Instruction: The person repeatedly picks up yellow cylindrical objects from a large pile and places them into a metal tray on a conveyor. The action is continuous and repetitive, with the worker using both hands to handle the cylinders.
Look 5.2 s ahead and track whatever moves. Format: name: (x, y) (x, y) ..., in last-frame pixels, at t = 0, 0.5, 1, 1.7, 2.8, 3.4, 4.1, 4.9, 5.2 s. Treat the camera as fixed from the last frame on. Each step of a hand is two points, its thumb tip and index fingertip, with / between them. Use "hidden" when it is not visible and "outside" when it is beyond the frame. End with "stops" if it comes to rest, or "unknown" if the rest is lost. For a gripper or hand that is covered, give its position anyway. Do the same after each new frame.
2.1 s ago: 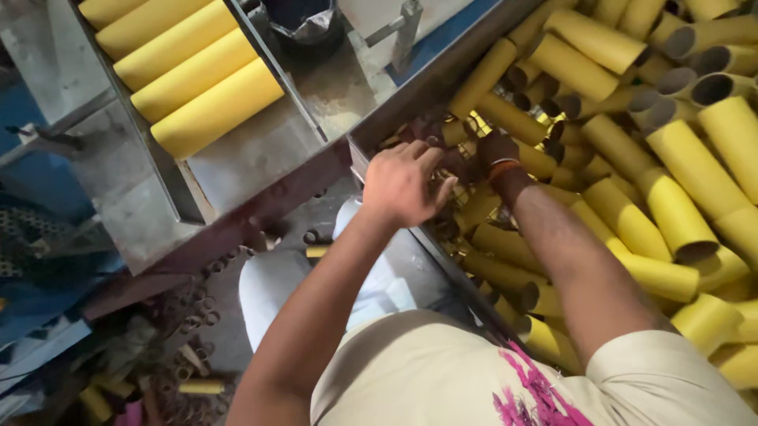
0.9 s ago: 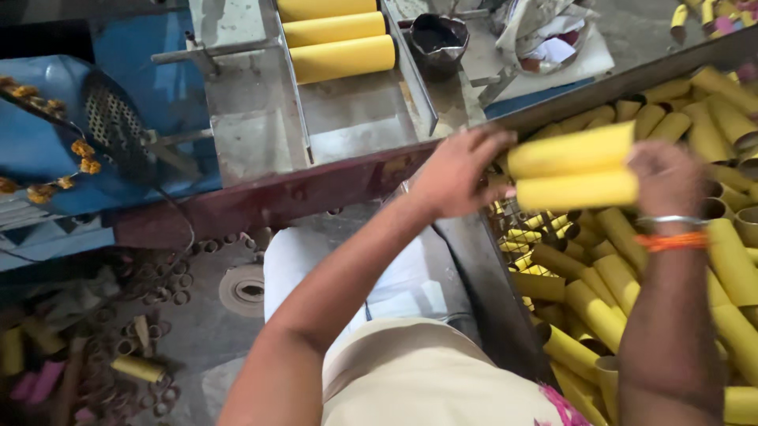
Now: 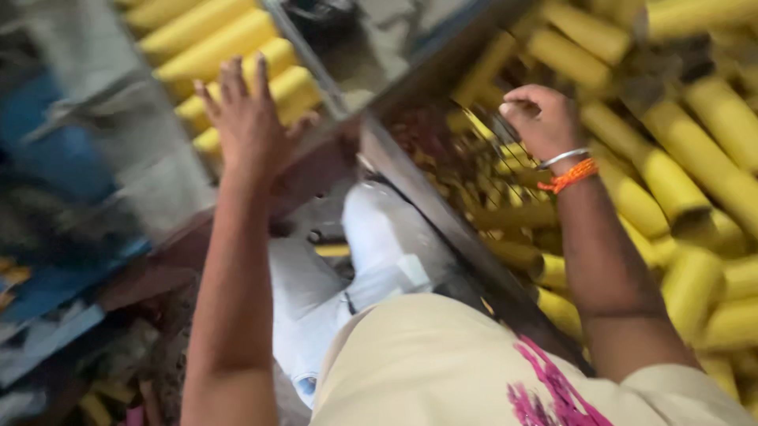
pair of yellow cardboard tubes: (251, 101) (203, 39) stops
yellow cardboard tube: hidden hidden hidden (360, 96) (249, 90) (188, 30) stops
yellow cardboard tube: hidden hidden hidden (554, 101) (270, 124) (205, 56) stops
pair of yellow cardboard tubes: hidden hidden hidden hidden hidden hidden (502, 125) (266, 112) (238, 105)
left hand: (315, 116)/(257, 52) (481, 183)/(478, 139) (475, 180)/(464, 144) (384, 127)/(359, 59) (324, 149)/(293, 94) (469, 170)/(465, 137) (442, 152)/(441, 145) (307, 147)/(248, 75) (360, 120)/(312, 55)
right hand: (505, 110)/(509, 99) (518, 223)/(524, 208) (525, 221)/(514, 195) (635, 45)/outside (500, 104)/(500, 99) (493, 176)/(485, 136) (577, 105)/(563, 75) (353, 68)/(337, 52) (528, 125)/(526, 109)

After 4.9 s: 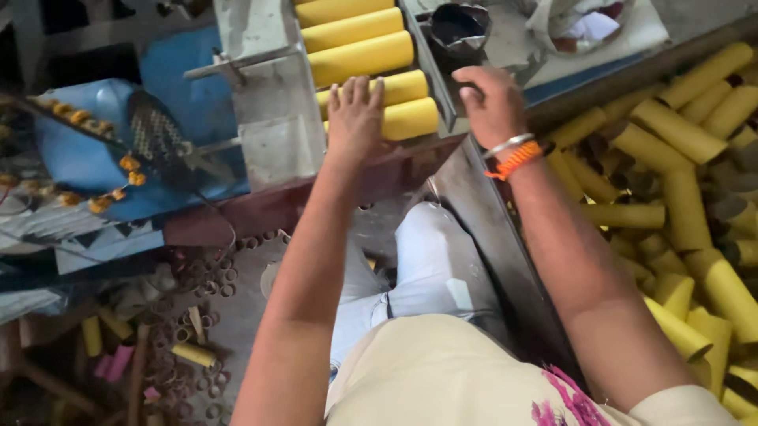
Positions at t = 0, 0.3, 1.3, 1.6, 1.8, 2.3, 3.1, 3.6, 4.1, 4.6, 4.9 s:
pair of yellow cardboard tubes: (379, 108) (370, 93) (356, 54) stops
pair of yellow cardboard tubes: hidden hidden hidden (580, 177) (656, 163) (465, 127) (380, 120) (364, 72) stops
pair of yellow cardboard tubes: hidden hidden hidden hidden hidden hidden hidden hidden hidden (526, 180) (606, 140)
left hand: (402, 148)/(380, 72) (466, 137)/(451, 70) (552, 213)/(554, 187) (542, 198)/(546, 159) (539, 185)/(520, 131) (446, 157)/(380, 118) (415, 159)/(389, 80) (540, 177)/(546, 133) (529, 170)/(538, 139) (503, 185)/(514, 147) (505, 186)/(484, 128)
right hand: (471, 93)/(464, 75) (601, 195)/(603, 179) (541, 186)/(548, 162) (587, 185)/(603, 178) (706, 181)/(719, 174) (535, 100)/(536, 87) (542, 136)/(552, 119) (507, 179)/(515, 153) (501, 191)/(499, 164) (539, 189)/(544, 187) (673, 115)/(684, 108)

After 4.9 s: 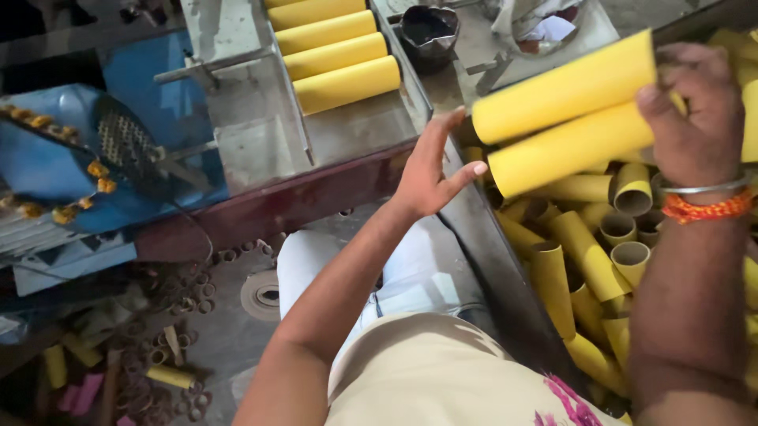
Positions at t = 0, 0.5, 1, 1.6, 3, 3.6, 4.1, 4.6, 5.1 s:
pair of yellow cardboard tubes: (571, 116) (410, 92) (356, 113) (311, 16) stops
pair of yellow cardboard tubes: hidden hidden hidden (543, 202) (548, 193) (414, 105) (359, 114) (335, 76) (335, 76)
pair of yellow cardboard tubes: hidden hidden hidden hidden hidden hidden hidden (547, 192) (524, 183)
left hand: (480, 166)/(459, 112) (438, 144)/(388, 52) (383, 156)/(371, 78) (503, 206)/(507, 170) (502, 202)/(496, 183) (454, 163)/(423, 61) (395, 152)/(376, 81) (509, 195)/(504, 174) (505, 190)/(499, 169)
right hand: (628, 95)/(637, 90) (459, 57)/(463, 61) (495, 104)/(505, 92) (525, 256)/(554, 229) (579, 188)/(603, 177) (468, 86)/(476, 55) (532, 147)/(540, 130) (536, 235)/(554, 213) (536, 176)/(552, 151)

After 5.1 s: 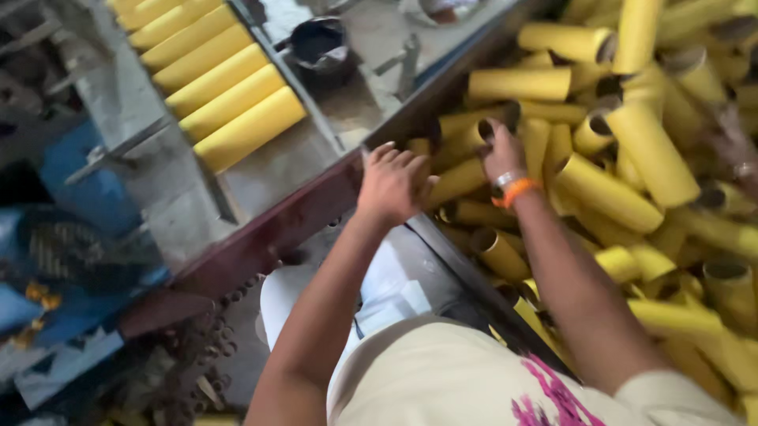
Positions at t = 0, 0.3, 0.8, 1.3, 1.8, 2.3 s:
pair of yellow cardboard tubes: (457, 163) (463, 131) (369, 128) (270, 159) (251, 157) (244, 144)
left hand: (436, 178)/(426, 159) (394, 176)/(379, 142) (341, 218)/(301, 192) (340, 193)/(286, 153) (307, 181)/(263, 123) (429, 206)/(417, 175)
right hand: (480, 146)/(487, 117) (538, 99)/(551, 61) (437, 80)/(444, 48) (337, 103)/(330, 76) (425, 115)/(427, 101) (447, 152)/(462, 131)

